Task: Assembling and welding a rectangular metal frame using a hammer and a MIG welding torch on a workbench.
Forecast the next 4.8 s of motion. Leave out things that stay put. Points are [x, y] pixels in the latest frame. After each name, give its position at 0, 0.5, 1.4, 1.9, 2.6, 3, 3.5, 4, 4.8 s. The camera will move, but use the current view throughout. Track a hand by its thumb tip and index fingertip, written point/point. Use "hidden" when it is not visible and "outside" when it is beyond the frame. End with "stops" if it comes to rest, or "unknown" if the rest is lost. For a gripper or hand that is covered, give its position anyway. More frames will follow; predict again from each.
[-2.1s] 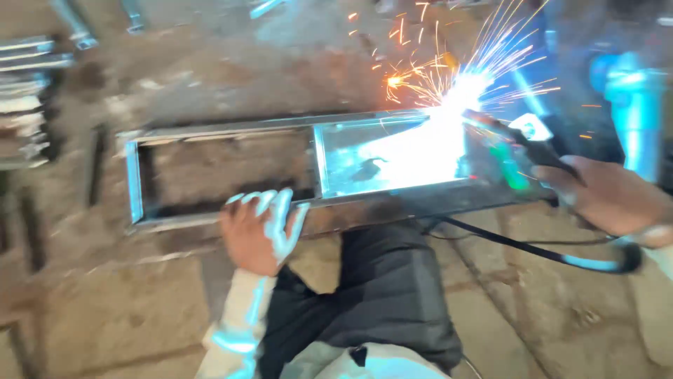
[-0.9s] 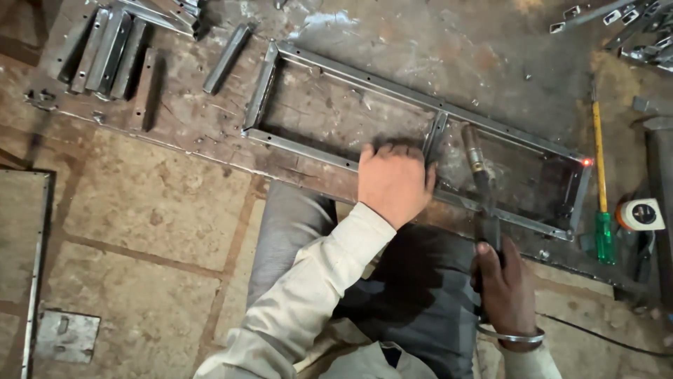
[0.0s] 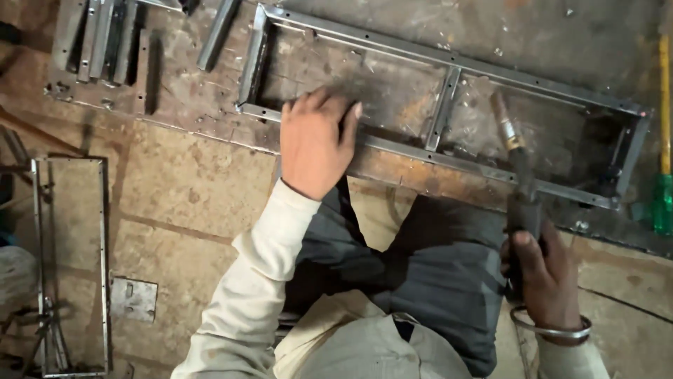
MIG welding torch: [524, 205] [490, 207] [496, 203] [535, 185] [529, 215] [514, 226] [484, 240] [493, 238] [498, 233]
left hand: [359, 110]/[348, 109] [402, 143]/[398, 132] [430, 137]/[406, 140] [447, 132]/[437, 83] [424, 200]/[419, 151] [422, 195]/[417, 153] [421, 191]/[418, 151] [415, 190]/[416, 156] [422, 193]/[419, 145]
right hand: [520, 229]/[511, 231] [480, 227]/[483, 211] [492, 225]/[494, 216] [534, 218]/[526, 228] [531, 244]/[522, 246] [515, 254]/[511, 248] [483, 265]/[488, 241] [487, 264]/[492, 245] [496, 259]/[493, 254]

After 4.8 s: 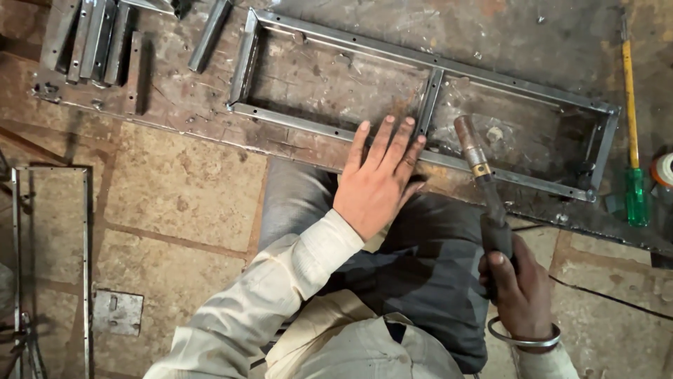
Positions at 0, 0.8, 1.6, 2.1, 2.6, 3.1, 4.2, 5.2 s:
MIG welding torch: [495, 223] [486, 221] [505, 226] [555, 148] [561, 133] [540, 154] [538, 151] [494, 174]
left hand: [422, 184]/[418, 135] [425, 182]/[418, 140] [450, 105]/[443, 60] [440, 113]/[413, 112] [440, 106]/[416, 109] [440, 111]/[416, 111] [433, 106]/[409, 106] [430, 108]/[405, 113]
right hand: [495, 248]/[490, 244] [488, 249]/[487, 235] [505, 250]/[497, 243] [569, 173]/[564, 201] [577, 163]/[583, 193] [540, 179]/[554, 191] [534, 192]/[554, 186] [482, 195]/[475, 204]

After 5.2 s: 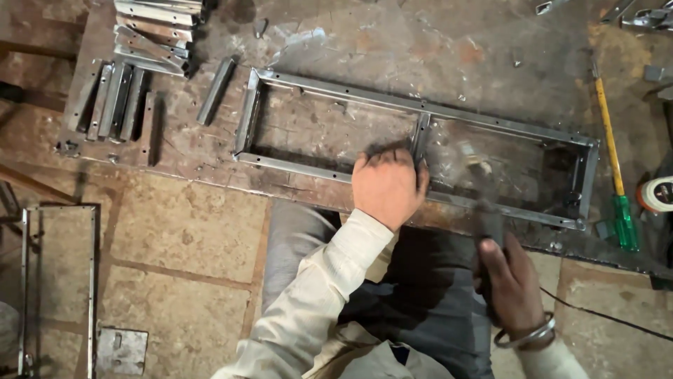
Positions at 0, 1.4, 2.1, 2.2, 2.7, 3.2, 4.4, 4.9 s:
MIG welding torch: [490, 221] [483, 234] [459, 224] [473, 226] [472, 230] [487, 227] [506, 236] [509, 189]
left hand: [424, 165]/[402, 170] [406, 211]/[405, 175] [406, 210]/[401, 182] [406, 210]/[401, 184] [408, 209]/[401, 186] [434, 170]/[425, 122] [396, 186]/[364, 171] [409, 161]/[381, 165]
right hand: [481, 242]/[476, 249] [481, 256]/[483, 246] [464, 241]/[469, 230] [463, 243]/[468, 230] [465, 247]/[468, 235] [483, 246]/[480, 242] [512, 261]/[509, 258] [519, 211]/[522, 230]

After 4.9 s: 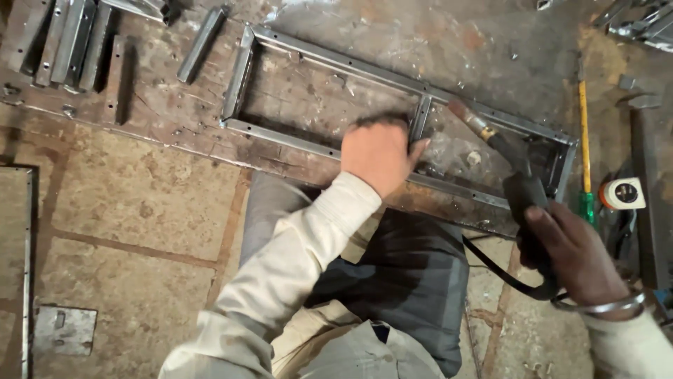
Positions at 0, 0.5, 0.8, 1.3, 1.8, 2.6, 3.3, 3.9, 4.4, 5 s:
MIG welding torch: [523, 187] [522, 163] [520, 163] [518, 162] [516, 163] [532, 229] [522, 221] [534, 175] [529, 172] [528, 173]
left hand: [429, 147]/[396, 146] [424, 144]/[402, 145] [425, 141]/[402, 146] [425, 138]/[402, 144] [425, 135]/[403, 141] [422, 145]/[410, 110] [430, 144]/[404, 142] [434, 141]/[411, 145] [435, 142]/[411, 148] [437, 143]/[413, 150]
right hand: [532, 211]/[526, 228] [533, 184]/[541, 213] [528, 181]/[538, 209] [531, 188]/[537, 205] [527, 185]/[525, 211] [531, 255]/[518, 261] [523, 244]/[516, 250] [547, 193]/[546, 221] [536, 190]/[544, 219] [532, 189]/[541, 218]

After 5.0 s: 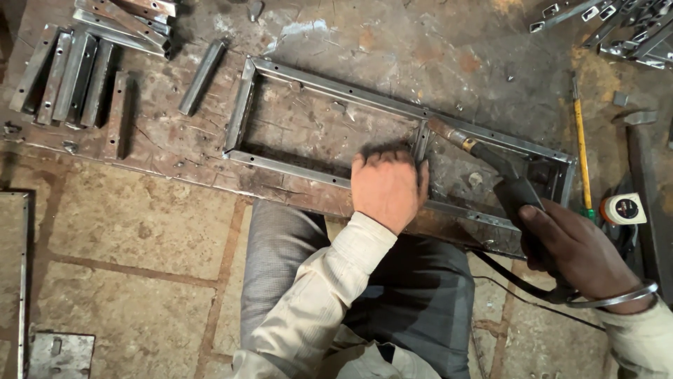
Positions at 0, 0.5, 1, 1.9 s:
MIG welding torch: [515, 189] [516, 192] [533, 201] [522, 259]
left hand: [425, 162]/[400, 168] [425, 164]/[408, 173] [420, 164]/[398, 170] [402, 234]/[406, 192]
right hand: [520, 206]/[531, 234] [524, 209]/[519, 226] [545, 222]/[538, 244] [531, 281]/[534, 290]

